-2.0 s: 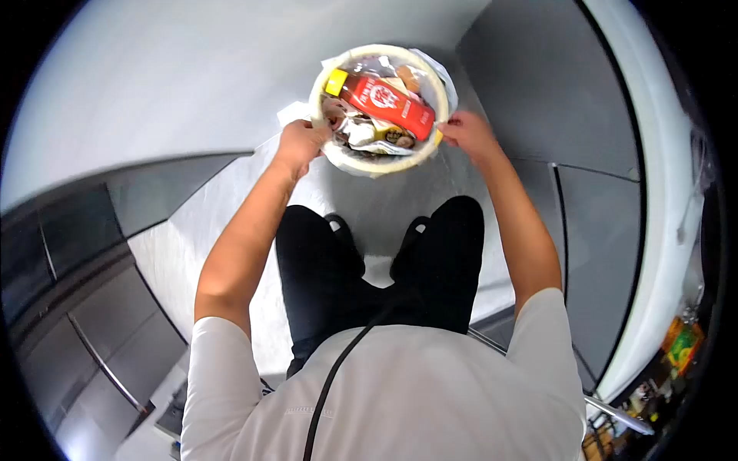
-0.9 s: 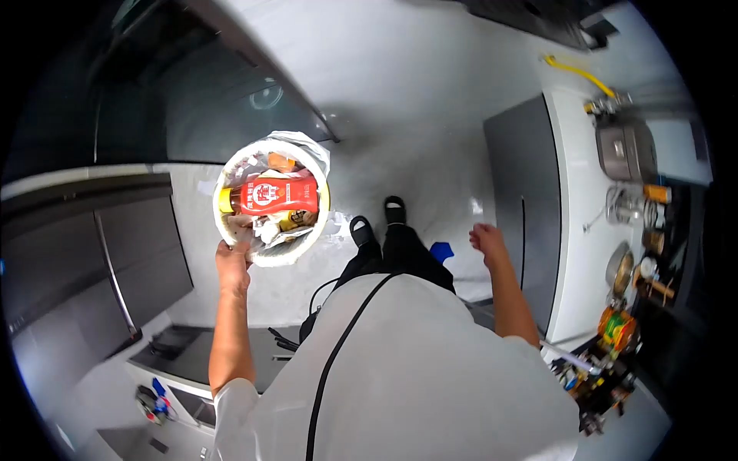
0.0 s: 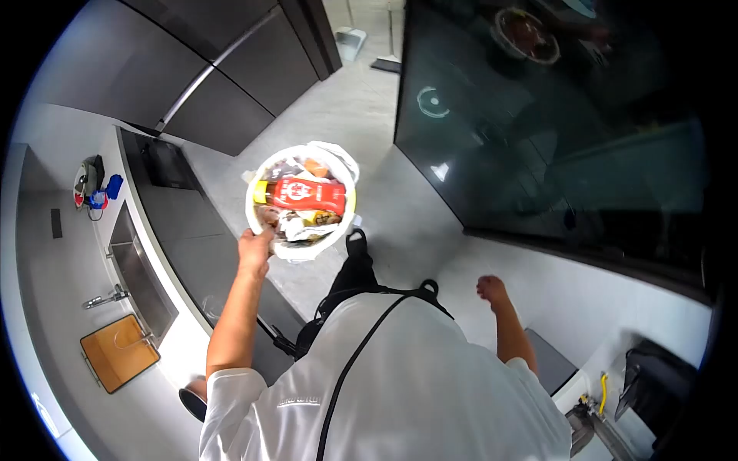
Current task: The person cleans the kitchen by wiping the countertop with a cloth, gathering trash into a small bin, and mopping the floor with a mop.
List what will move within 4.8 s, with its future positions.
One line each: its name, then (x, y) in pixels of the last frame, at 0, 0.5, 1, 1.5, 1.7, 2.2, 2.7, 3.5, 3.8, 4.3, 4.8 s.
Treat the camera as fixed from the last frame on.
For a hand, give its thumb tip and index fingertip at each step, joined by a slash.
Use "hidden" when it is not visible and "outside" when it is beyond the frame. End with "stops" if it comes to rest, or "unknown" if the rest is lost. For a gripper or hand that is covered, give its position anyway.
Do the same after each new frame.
small round trash bin: (301, 201) (297, 200) (308, 191) (326, 184) (334, 183) (334, 185) (327, 186) stops
left hand: (271, 232)/(267, 228) (265, 221)/(262, 215) (274, 206)/(272, 200) (294, 185)/(293, 181) (308, 186)/(307, 181) (308, 193)/(314, 186) (181, 279)/(195, 270) (195, 412)/(208, 403) (219, 440)/(226, 433) outside outside
right hand: (478, 280)/(477, 281) (427, 375)/(425, 373) (336, 363)/(340, 360) (304, 221)/(315, 223) (304, 217)/(310, 214) (308, 211)/(318, 209) (202, 341)/(213, 333) (210, 400)/(213, 396) (212, 409)/(214, 408) (248, 451)/(253, 449) outside

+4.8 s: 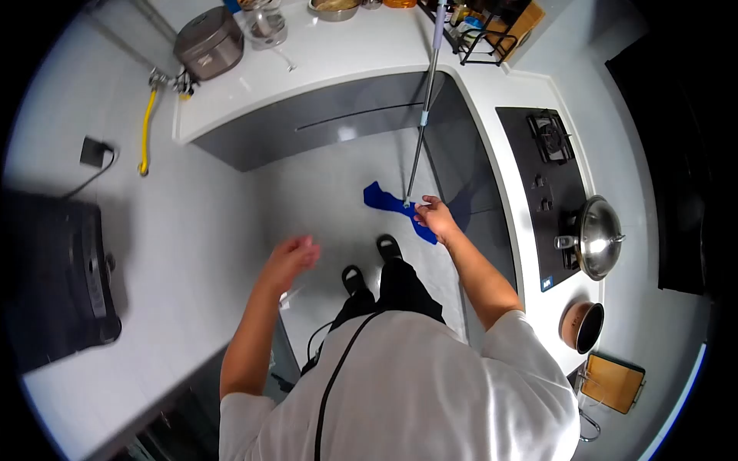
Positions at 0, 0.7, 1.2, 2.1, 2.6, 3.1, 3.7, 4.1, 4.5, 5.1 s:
flat mop with blue cloth: (424, 119) (423, 105) (391, 150) (381, 139) (359, 211) (334, 309) (295, 212) (299, 281) (273, 238) (297, 293)
left hand: (308, 238)/(312, 240) (310, 170)/(311, 177) (320, 170)/(324, 192) (372, 184)/(367, 186) (355, 290)/(353, 289) (343, 413)/(339, 404) (291, 295)/(287, 292) (318, 376)/(312, 374) (284, 330)/(273, 325) (331, 388)/(323, 384)
right hand: (416, 206)/(422, 199) (422, 36)/(429, 39) (341, 194)/(336, 193) (363, 160)/(363, 171) (348, 242)/(353, 246) (334, 335)/(341, 333) (300, 230)/(303, 233) (311, 311)/(317, 308) (280, 264)/(286, 265) (324, 335)/(326, 334)

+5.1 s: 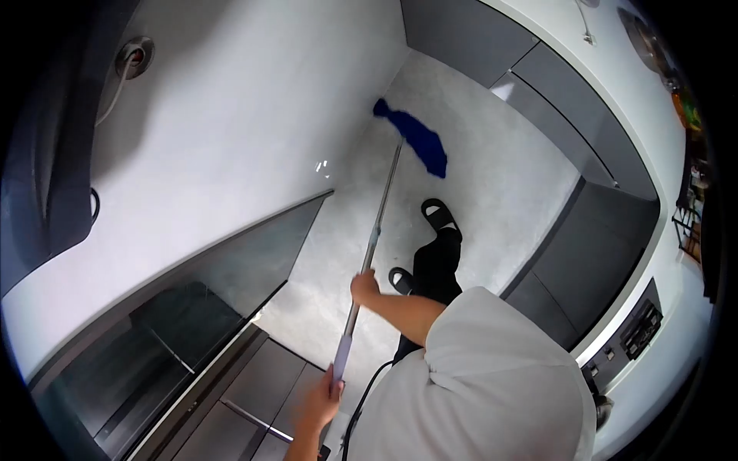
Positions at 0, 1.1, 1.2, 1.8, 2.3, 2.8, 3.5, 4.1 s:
flat mop with blue cloth: (374, 236) (374, 301) (363, 322) (508, 238) (460, 300) (391, 351) (400, 360) (359, 382)
left hand: (340, 383)/(331, 366) (330, 410)/(328, 395) (319, 429)/(316, 417) (439, 336)/(442, 318) (380, 381)/(381, 366) (309, 426)/(310, 416) (327, 415)/(332, 403) (289, 428)/(289, 418)
right hand: (358, 290)/(360, 289) (359, 340)/(361, 335) (346, 364)/(348, 364) (460, 248)/(465, 246) (417, 313)/(421, 311) (348, 365)/(353, 364) (365, 359)/(367, 356) (329, 382)/(332, 384)

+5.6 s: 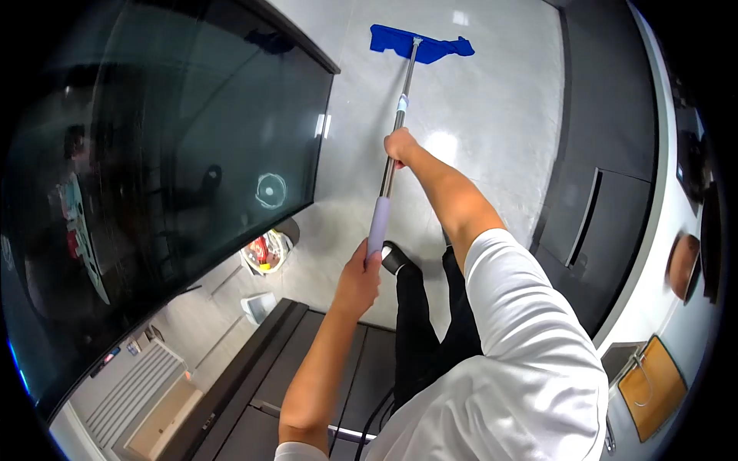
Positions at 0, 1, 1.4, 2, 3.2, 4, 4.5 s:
flat mop with blue cloth: (399, 119) (379, 120) (386, 35) (355, 283) (500, 271) (394, 320) (441, 324)
left hand: (378, 257)/(374, 243) (348, 279)/(342, 263) (375, 125)/(379, 130) (307, 424)/(304, 416) (402, 385)/(397, 376) (250, 384)/(256, 362) (341, 388)/(345, 363)
right hand: (387, 157)/(391, 162) (365, 156)/(387, 157) (378, 85)/(391, 64) (328, 329)/(344, 327) (428, 288)/(459, 265) (323, 304)/(355, 311) (368, 287)/(367, 288)

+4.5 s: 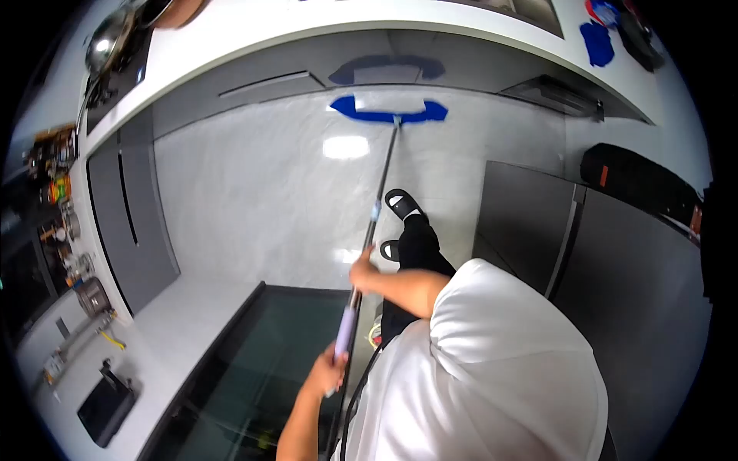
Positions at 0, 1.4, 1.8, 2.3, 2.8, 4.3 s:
flat mop with blue cloth: (375, 217) (352, 213) (476, 147) (404, 164) (334, 204) (331, 273)
left hand: (348, 355)/(343, 342) (245, 316)/(245, 304) (396, 201)/(387, 202) (288, 226)/(287, 224) (201, 250)/(200, 239) (209, 312)/(211, 291)
right hand: (359, 282)/(364, 281) (298, 249)/(330, 242) (425, 167)/(427, 165) (346, 182)/(378, 181) (274, 195)/(307, 205) (275, 258)/(302, 269)

